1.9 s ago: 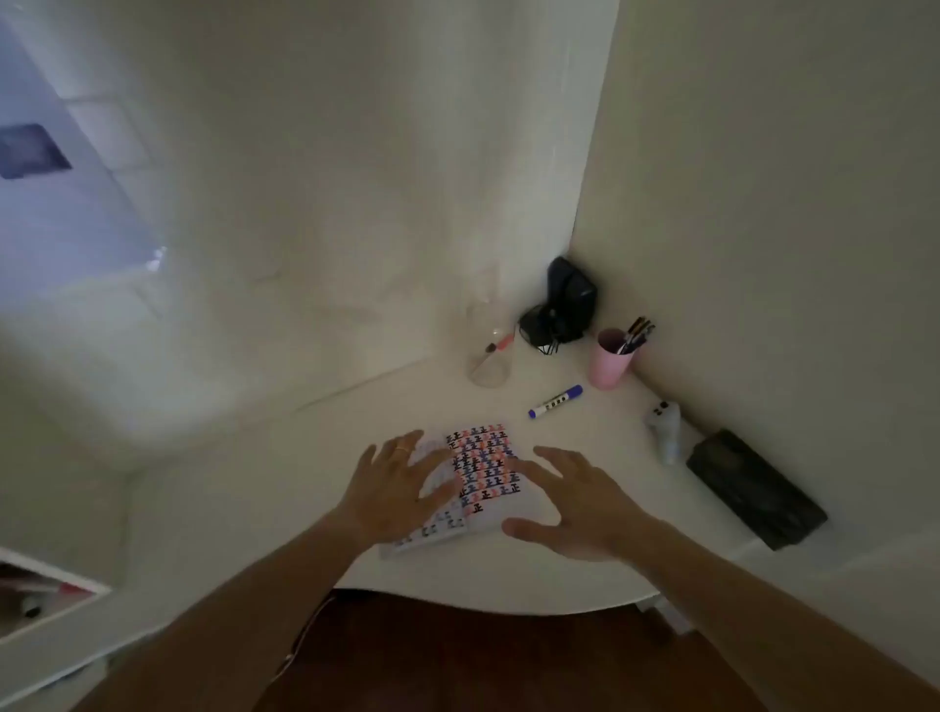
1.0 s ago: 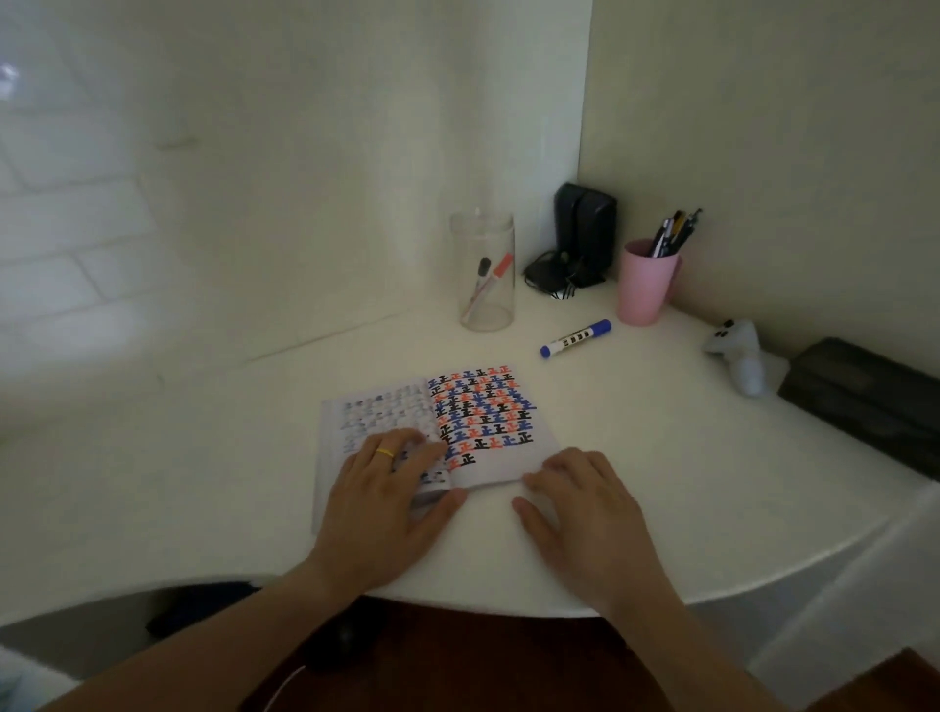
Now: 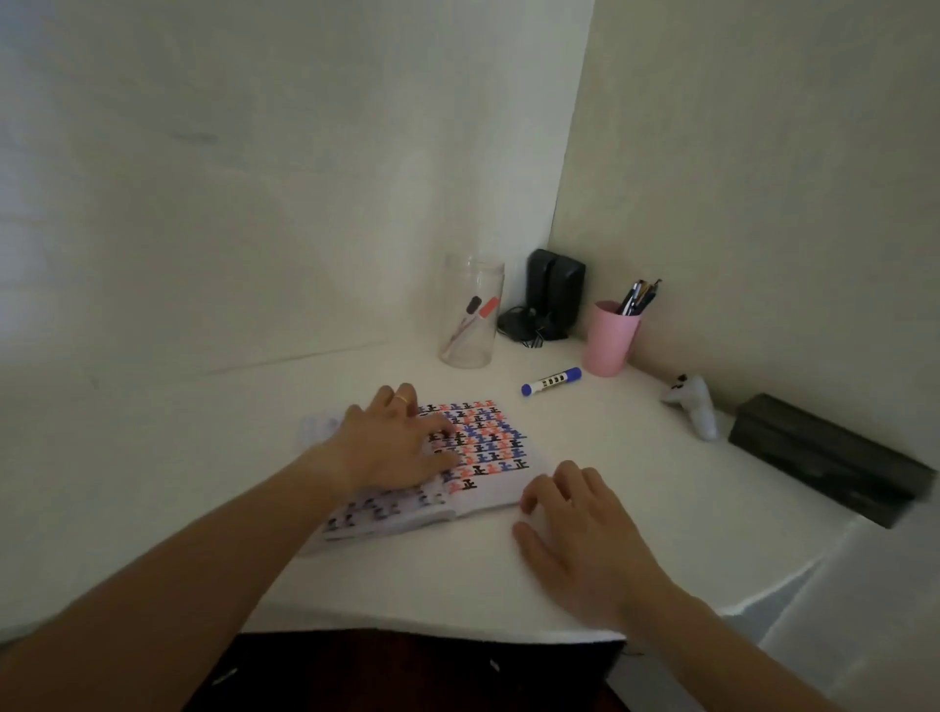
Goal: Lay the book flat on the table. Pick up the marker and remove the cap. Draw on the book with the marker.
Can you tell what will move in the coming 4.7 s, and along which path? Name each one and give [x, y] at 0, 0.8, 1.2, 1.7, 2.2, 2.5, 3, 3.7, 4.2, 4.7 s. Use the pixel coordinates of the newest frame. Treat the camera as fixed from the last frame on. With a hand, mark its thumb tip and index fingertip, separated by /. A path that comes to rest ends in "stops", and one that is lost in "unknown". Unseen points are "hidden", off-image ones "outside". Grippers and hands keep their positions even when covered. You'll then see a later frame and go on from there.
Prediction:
white marker with blue end: [549, 383] [544, 392] [499, 363] [500, 380] [463, 376] [512, 369] [508, 374] [548, 366] [551, 442] [540, 447]
blue marker cap: [573, 374] [586, 387] [468, 342] [551, 380] [465, 433] [462, 397] [471, 401] [431, 395] [443, 414] [442, 414]
left hand: [459, 455]/[450, 426] [473, 429]/[465, 403] [473, 422]/[462, 395] [465, 384]/[461, 371] [444, 357]/[452, 342] [473, 407]/[473, 387] [476, 393]/[465, 414] [446, 396]/[424, 405] [466, 455]/[441, 418] [466, 457]/[442, 419]
right hand: [519, 525]/[527, 513] [531, 393]/[511, 375] [506, 382]/[497, 350] [490, 375]/[477, 371] [465, 405]/[449, 386] [481, 380]/[477, 379] [489, 365]/[476, 389] [519, 367]/[513, 372] [502, 454]/[502, 450] [493, 461]/[495, 462]

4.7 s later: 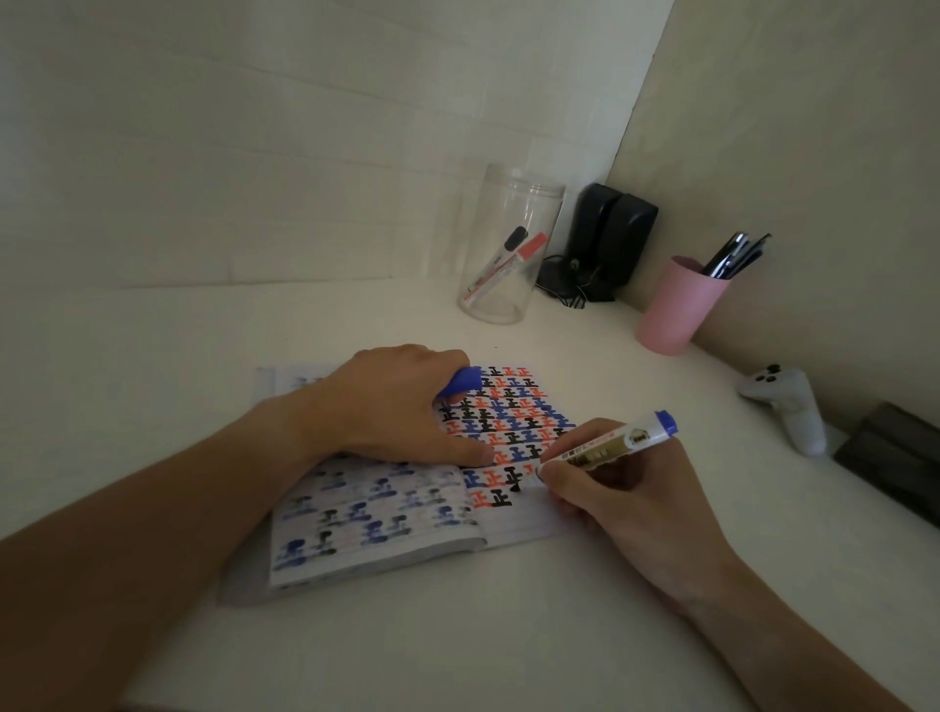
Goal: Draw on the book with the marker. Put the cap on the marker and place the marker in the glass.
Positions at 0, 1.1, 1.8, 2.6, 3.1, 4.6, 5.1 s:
white marker with blue end: [605, 448] [612, 451] [616, 442] [583, 347] [596, 332] [507, 388] [550, 206]
blue marker cap: [461, 382] [462, 381] [459, 381] [484, 357] [472, 329] [505, 310] [608, 149]
left hand: [499, 452]/[464, 391] [499, 451]/[466, 387] [498, 451]/[461, 394] [478, 377]/[466, 392] [465, 348]/[461, 336] [480, 322]/[481, 331] [451, 319]/[434, 321]
right hand: [542, 466]/[546, 468] [549, 469]/[550, 471] [557, 468]/[563, 473] [556, 334]/[548, 322] [588, 327]/[568, 329] [505, 379]/[511, 311] [572, 199]/[620, 155]

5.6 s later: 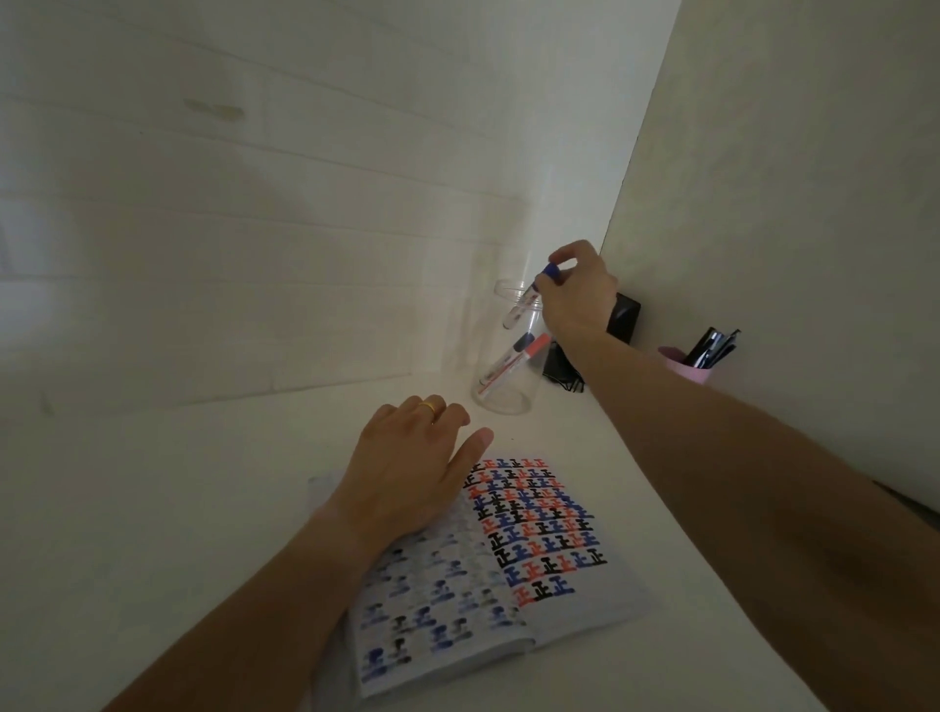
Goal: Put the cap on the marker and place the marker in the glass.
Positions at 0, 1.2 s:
white marker with blue end: [526, 301] [585, 388]
blue marker cap: [549, 275] [569, 350]
left hand: [485, 429]/[465, 423] [516, 685]/[475, 596]
right hand: [547, 277]/[555, 260] [647, 698]/[626, 608]

